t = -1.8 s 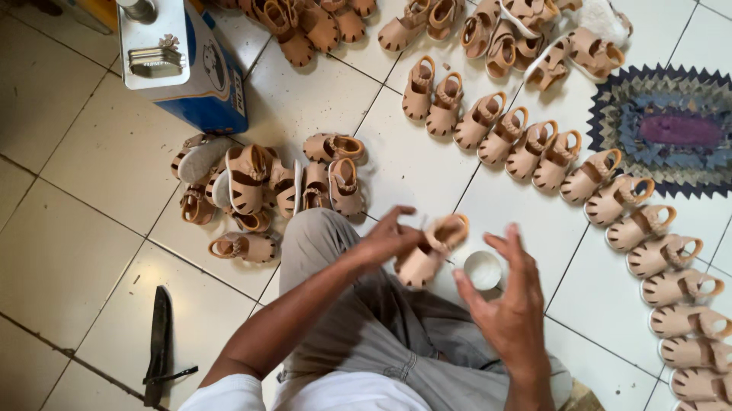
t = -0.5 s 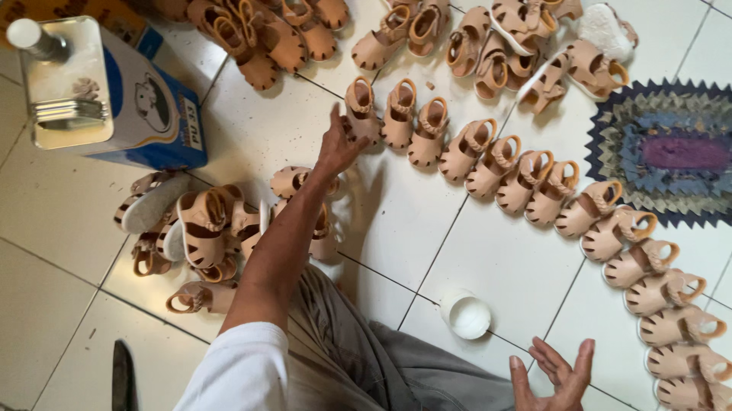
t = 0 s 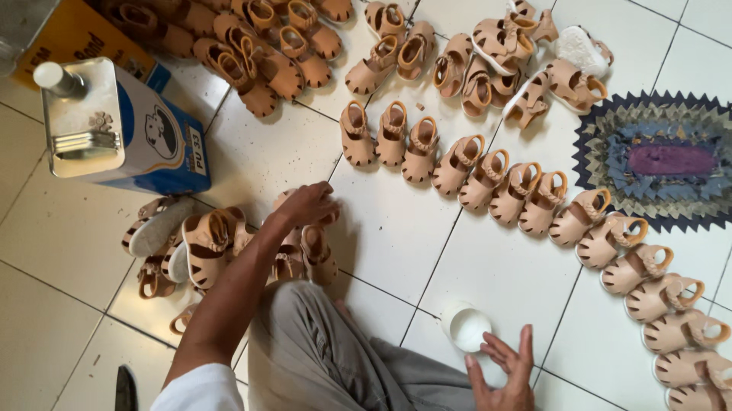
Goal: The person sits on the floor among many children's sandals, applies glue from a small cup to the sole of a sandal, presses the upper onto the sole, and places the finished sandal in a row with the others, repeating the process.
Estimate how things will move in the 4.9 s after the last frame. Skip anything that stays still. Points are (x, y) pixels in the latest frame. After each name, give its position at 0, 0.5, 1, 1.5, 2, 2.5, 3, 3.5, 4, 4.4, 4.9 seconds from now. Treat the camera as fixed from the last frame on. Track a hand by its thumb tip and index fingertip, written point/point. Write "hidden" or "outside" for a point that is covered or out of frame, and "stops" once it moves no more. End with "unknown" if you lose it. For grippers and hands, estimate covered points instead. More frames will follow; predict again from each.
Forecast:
tan child's sandal: (373, 65) (373, 65) (370, 64) (445, 317) (457, 337) (436, 333) (447, 355) (457, 402) outside outside outside
left hand: (347, 204)/(333, 192) (377, 82)/(393, 31) (368, 66)/(375, 48) (446, 311)/(449, 310) outside/(474, 365) (429, 402)/(449, 339) outside/(471, 369) outside outside outside outside
right hand: (474, 356)/(532, 326) (483, 359)/(547, 342) (472, 352)/(534, 328) (496, 341)/(569, 310) (500, 356)/(557, 326) (446, 330)/(470, 307) outside/(516, 399) outside outside outside outside

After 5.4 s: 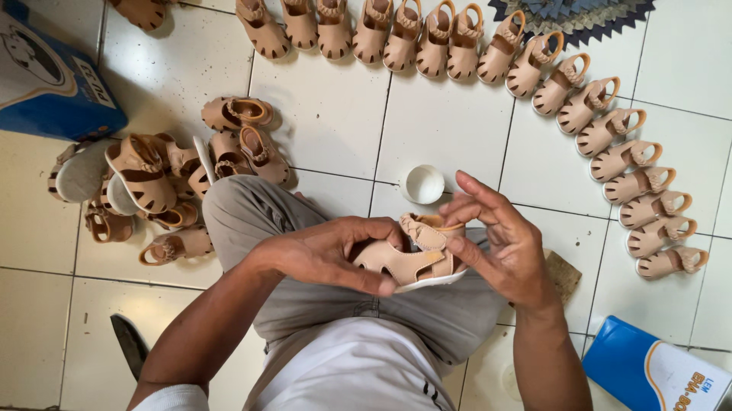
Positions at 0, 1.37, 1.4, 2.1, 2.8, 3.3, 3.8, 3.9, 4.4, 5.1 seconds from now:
tan child's sandal: (412, 256) (353, 184) (351, 182) (348, 173) (370, 173) (377, 182) (380, 183) (379, 184) (362, 177) (344, 174)
left hand: (389, 287)/(398, 269) (336, 143)/(343, 139) (331, 143)/(339, 138) (333, 138)/(335, 129) (345, 138)/(363, 130) (358, 153)/(370, 136) (363, 157)/(371, 138) (363, 158)/(372, 139) (341, 149)/(353, 133) (323, 146)/(337, 134)
right hand: (448, 242)/(462, 175) (407, 205)/(441, 153) (404, 205)/(435, 152) (386, 159)/(404, 152) (423, 240)/(410, 220) (417, 237)/(403, 222) (409, 237)/(404, 230) (408, 237)/(403, 230) (456, 238)/(453, 214) (385, 163)/(404, 155)

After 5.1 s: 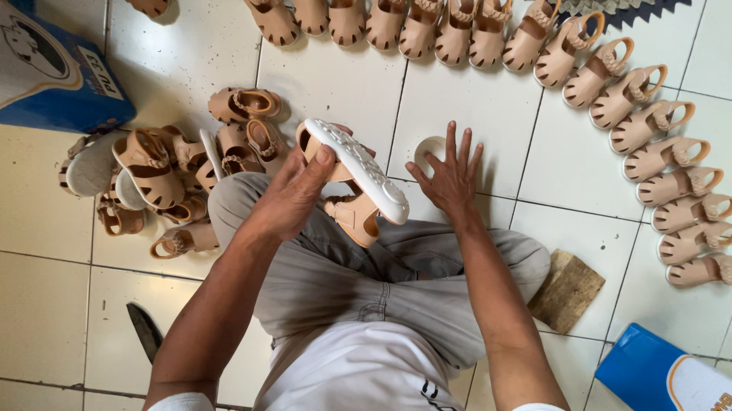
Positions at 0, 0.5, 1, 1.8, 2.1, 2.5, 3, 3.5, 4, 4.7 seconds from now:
tan child's sandal: (350, 179) (365, 176) (376, 189) (380, 189) (351, 178) (344, 182) (364, 178) (375, 190) (382, 193) (370, 187)
left hand: (327, 152)/(345, 133) (335, 149)/(350, 130) (353, 162)/(366, 137) (359, 165)/(370, 139) (325, 154)/(343, 133) (309, 153)/(338, 138) (331, 150)/(357, 132) (355, 164)/(368, 141) (361, 169)/(376, 143) (342, 160)/(363, 139)
right hand: (397, 160)/(418, 151) (436, 235)/(430, 219) (421, 247)/(406, 235) (412, 246)/(408, 241) (459, 222)/(456, 204) (398, 166)/(418, 148) (430, 232)/(424, 216) (422, 248)/(405, 234) (413, 247)/(411, 243) (429, 189)/(439, 175)

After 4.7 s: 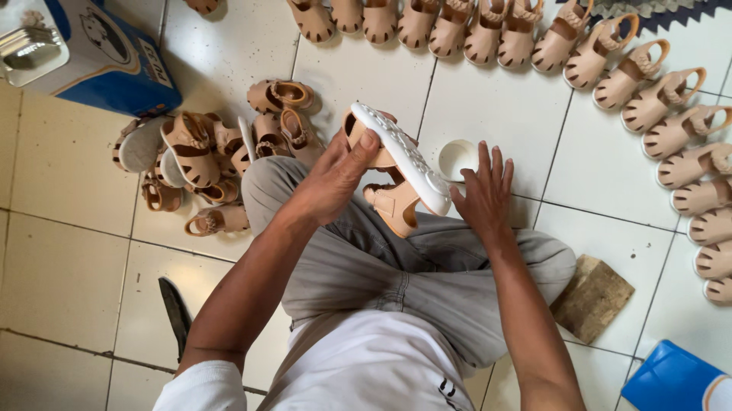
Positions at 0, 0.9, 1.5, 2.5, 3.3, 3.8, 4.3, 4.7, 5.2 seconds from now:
tan child's sandal: (393, 167) (410, 174) (403, 171) (452, 195) (294, 64) (267, 19) outside (275, 11) (275, 11)
left hand: (369, 135)/(389, 123) (396, 146)/(405, 131) (388, 141)/(397, 133) (430, 254)/(439, 226) (315, 89)/(285, 78) (286, 32)/(231, 9) outside outside outside
right hand: (450, 183)/(461, 169) (438, 230)/(432, 219) (447, 240)/(446, 215) (480, 176)/(499, 144) (539, 171)/(564, 145) (538, 187)/(578, 160) (391, 157)/(404, 141) (370, 151)/(386, 110) (370, 144)/(392, 103)

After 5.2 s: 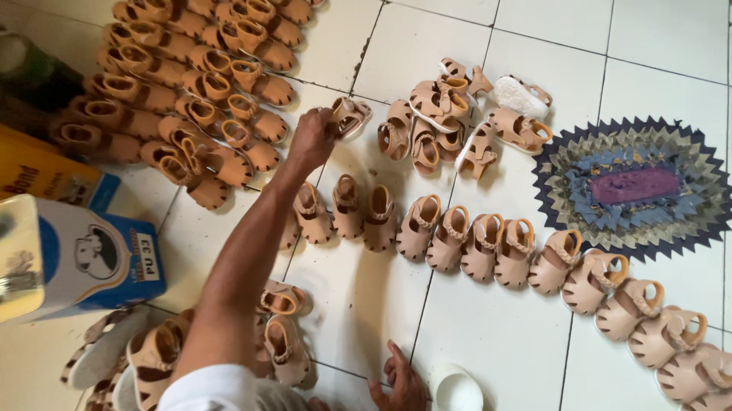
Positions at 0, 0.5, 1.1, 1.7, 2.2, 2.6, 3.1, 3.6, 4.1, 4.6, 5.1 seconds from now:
tan child's sandal: (350, 116) (389, 339) outside outside outside outside outside outside outside outside outside
tan child's sandal: (281, 300) (281, 300) (263, 317) (274, 331) stops
left hand: (345, 115)/(346, 112) (364, 364)/(368, 348) (317, 331)/(305, 318) outside/(435, 400) outside outside outside outside outside outside outside
right hand: (361, 366)/(388, 323) (431, 350)/(451, 312) outside outside outside outside outside/(465, 387) outside outside outside outside

